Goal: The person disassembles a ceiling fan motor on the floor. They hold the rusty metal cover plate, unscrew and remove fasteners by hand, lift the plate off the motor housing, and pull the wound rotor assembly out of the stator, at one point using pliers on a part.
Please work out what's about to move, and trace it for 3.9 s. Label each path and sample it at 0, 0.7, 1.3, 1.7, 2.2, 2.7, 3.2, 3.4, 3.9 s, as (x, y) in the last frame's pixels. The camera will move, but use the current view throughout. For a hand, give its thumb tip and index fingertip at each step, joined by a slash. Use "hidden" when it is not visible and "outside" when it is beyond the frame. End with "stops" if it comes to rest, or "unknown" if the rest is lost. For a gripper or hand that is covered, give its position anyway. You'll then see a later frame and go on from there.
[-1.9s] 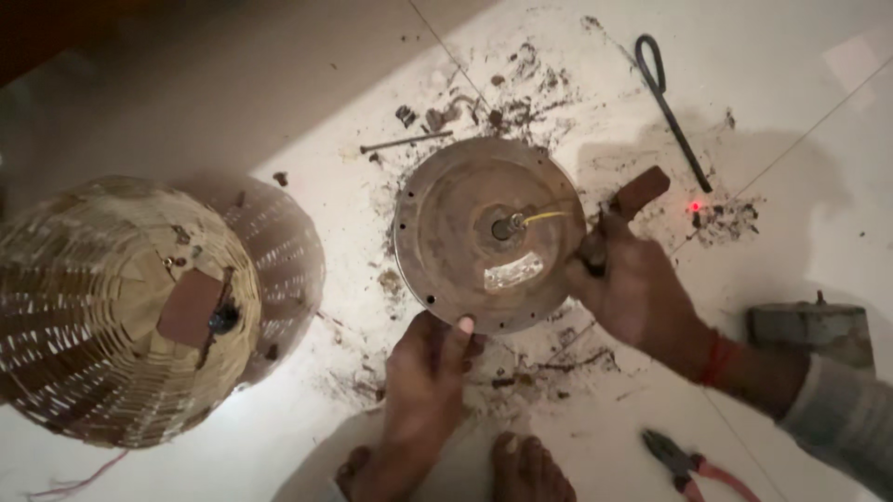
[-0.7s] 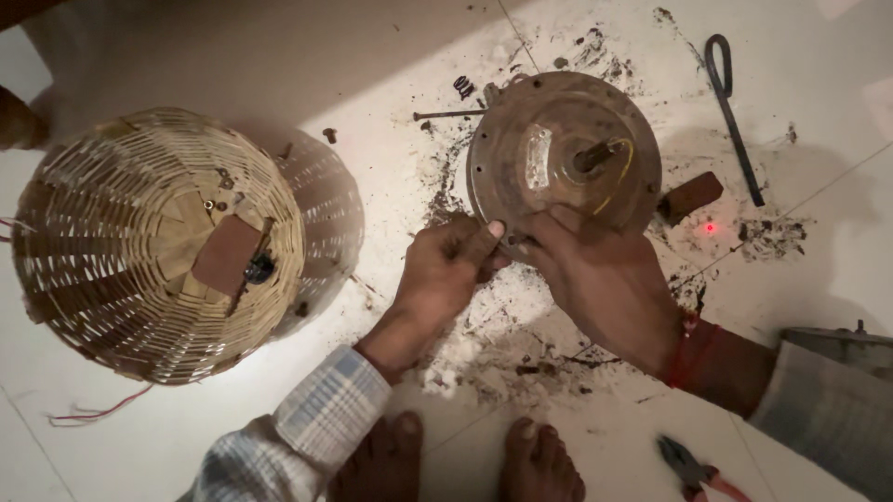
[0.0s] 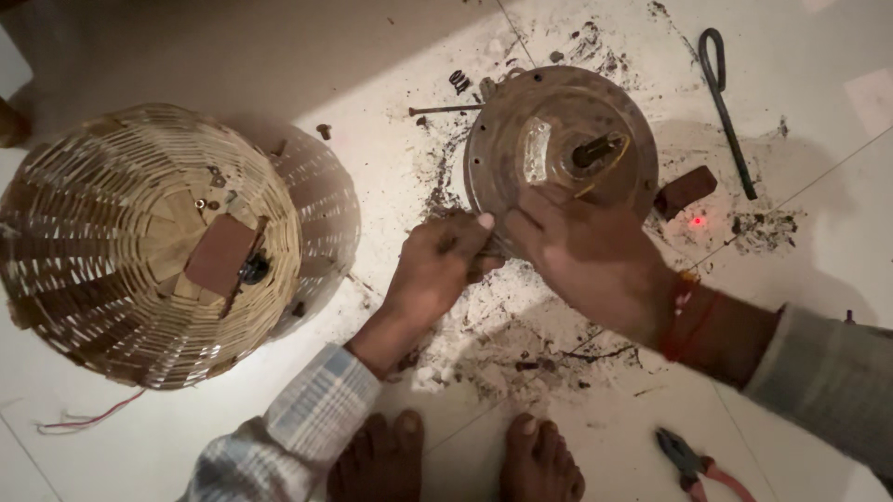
right hand: (529, 248)/(508, 216) (510, 256)/(521, 209) (530, 244)/(511, 201) (533, 241)/(512, 197) (525, 250)/(504, 208) (528, 249)/(521, 210) (531, 258)/(517, 218) (529, 251)/(518, 209) (525, 254)/(518, 218)

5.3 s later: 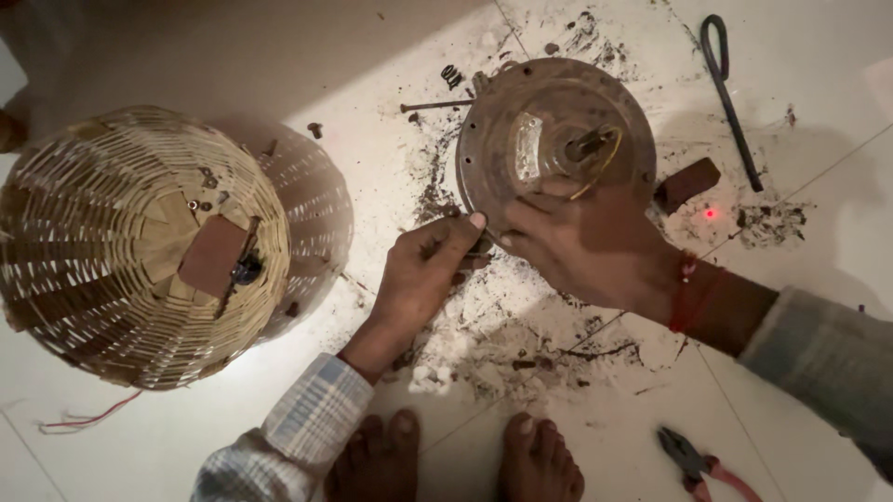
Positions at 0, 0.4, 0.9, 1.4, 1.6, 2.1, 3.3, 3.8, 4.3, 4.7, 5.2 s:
round rusty fan motor with cover plate: (555, 158) (556, 160) (554, 156) (545, 164) (547, 165) (541, 179) (543, 174) stops
left hand: (476, 219)/(486, 247) (482, 216)/(490, 243) (483, 219)/(483, 236) (484, 233)/(474, 221) (481, 199)/(474, 209) (507, 259)/(495, 244) (499, 256)/(476, 233) (498, 256)/(475, 239) (498, 254)/(475, 235) stops
right hand: (514, 246)/(510, 217) (540, 379)/(503, 357) (531, 232)/(513, 203) (514, 258)/(508, 226) (530, 253)/(523, 227) (497, 216)/(469, 188) (488, 197)/(462, 177) (475, 188)/(461, 176) (482, 193)/(465, 169) (481, 196)/(465, 175) (485, 189)/(462, 169)

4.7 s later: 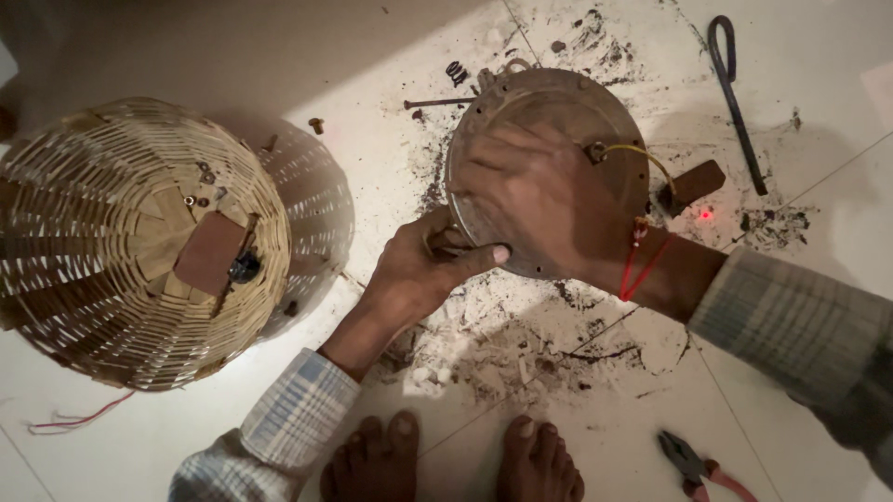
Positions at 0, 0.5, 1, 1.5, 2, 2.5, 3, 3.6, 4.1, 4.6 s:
right hand: (485, 197)/(469, 175) (490, 190)/(466, 169) (486, 190)/(467, 170) (493, 193)/(467, 166) (460, 218)/(473, 163) (483, 203)/(467, 170) (472, 199)/(475, 173) (465, 215)/(472, 164) (480, 192)/(462, 175) (496, 193)/(474, 161)

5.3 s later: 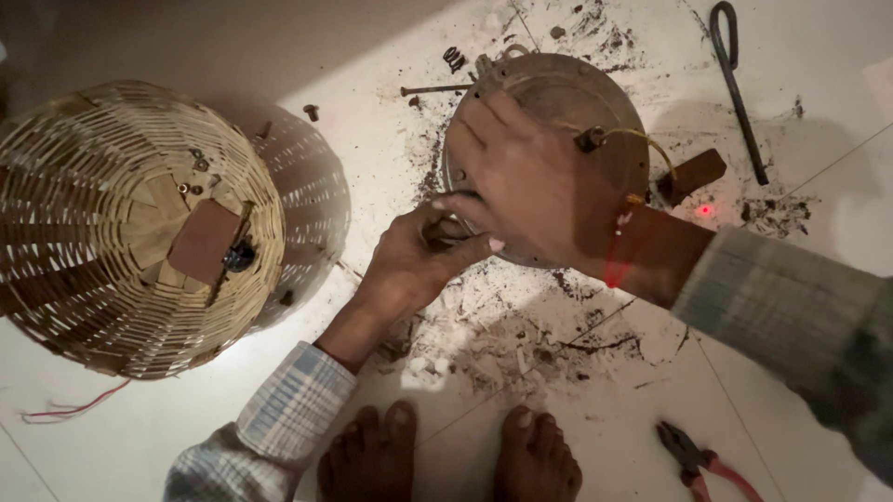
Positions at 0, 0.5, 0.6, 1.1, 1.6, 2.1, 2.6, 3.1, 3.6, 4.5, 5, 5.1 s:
left hand: (497, 245)/(478, 224) (499, 241)/(473, 221) (497, 241)/(472, 220) (497, 243)/(472, 224) (496, 245)/(474, 227) (492, 246)/(475, 226) (494, 245)/(476, 222) (492, 246)/(475, 220) (490, 245)/(477, 219) (493, 247)/(473, 224) (491, 248)/(476, 222) (494, 246)/(467, 206)
right hand: (453, 204)/(476, 141) (468, 185)/(466, 146) (459, 186)/(464, 147) (467, 181)/(459, 147) (472, 190)/(460, 156) (470, 189)/(459, 165) (467, 189)/(468, 161) (460, 197)/(474, 161) (464, 191)/(471, 161) (465, 190)/(463, 164) (464, 187)/(462, 164) (468, 191)/(469, 167)

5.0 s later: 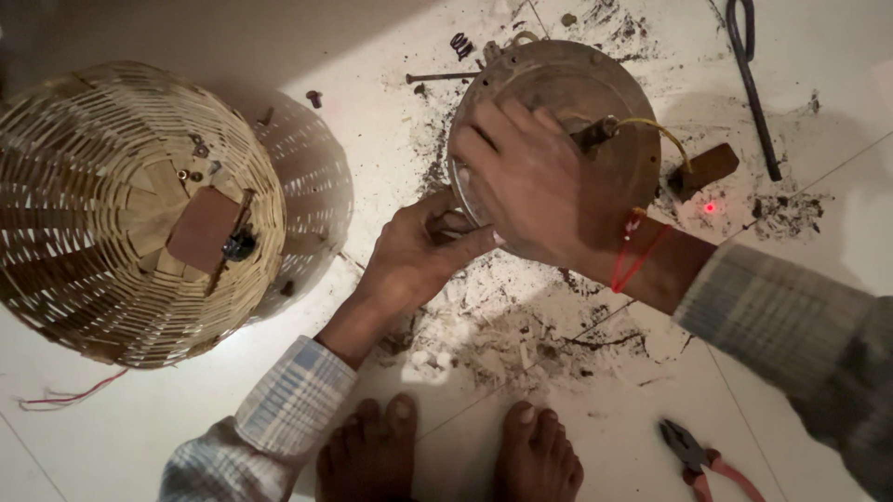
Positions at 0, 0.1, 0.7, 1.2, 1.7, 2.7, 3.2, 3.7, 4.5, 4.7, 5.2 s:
left hand: (496, 239)/(481, 213) (499, 237)/(471, 196) (481, 173)/(473, 141) (473, 174)/(467, 118) (475, 162)/(461, 108) (473, 157)/(455, 125) (479, 161)/(459, 130) (476, 157)/(454, 132) (473, 155)/(465, 103) (483, 161)/(455, 102) (480, 159)/(476, 106)
right hand: (469, 175)/(467, 151) (473, 179)/(474, 154) (592, 154)/(599, 101) (594, 157)/(610, 136) (590, 163)/(607, 136) (597, 144)/(602, 119) (597, 182)/(603, 132) (650, 155)/(635, 149) (558, 170)/(614, 167) (575, 178)/(611, 163) (602, 260)/(620, 215)

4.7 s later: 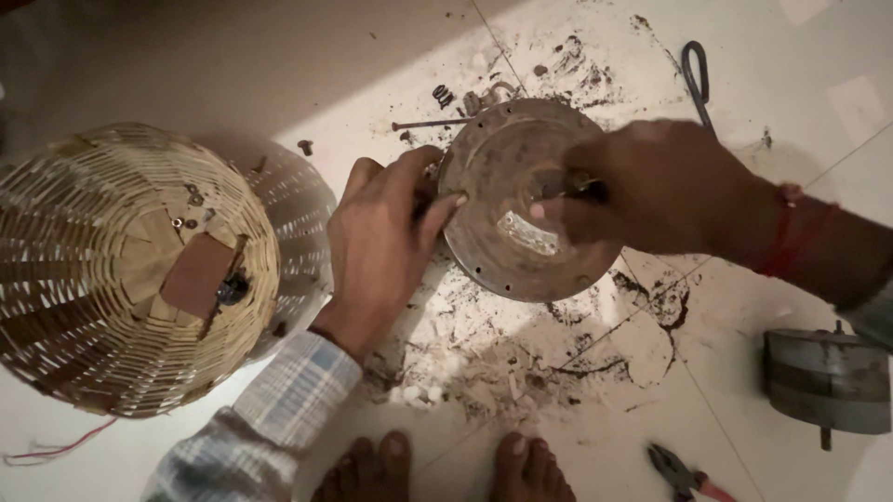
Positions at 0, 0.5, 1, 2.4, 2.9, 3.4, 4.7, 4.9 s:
round rusty fan motor with cover plate: (534, 199) (536, 203) (537, 208) (537, 213) (535, 212) (536, 213) (543, 242) (543, 241)
left hand: (464, 200)/(435, 147) (461, 199)/(455, 151) (459, 206)/(460, 162) (459, 218)/(460, 194) (450, 210)/(446, 188) (451, 208)/(458, 176) (466, 258)/(480, 223) (447, 237)/(457, 210)
right hand: (550, 213)/(583, 197) (581, 288)/(594, 245) (593, 304)/(589, 280) (583, 313)/(584, 292) (581, 323)/(585, 293) (591, 319)/(546, 292) (609, 335)/(561, 310) (606, 324)/(603, 300)

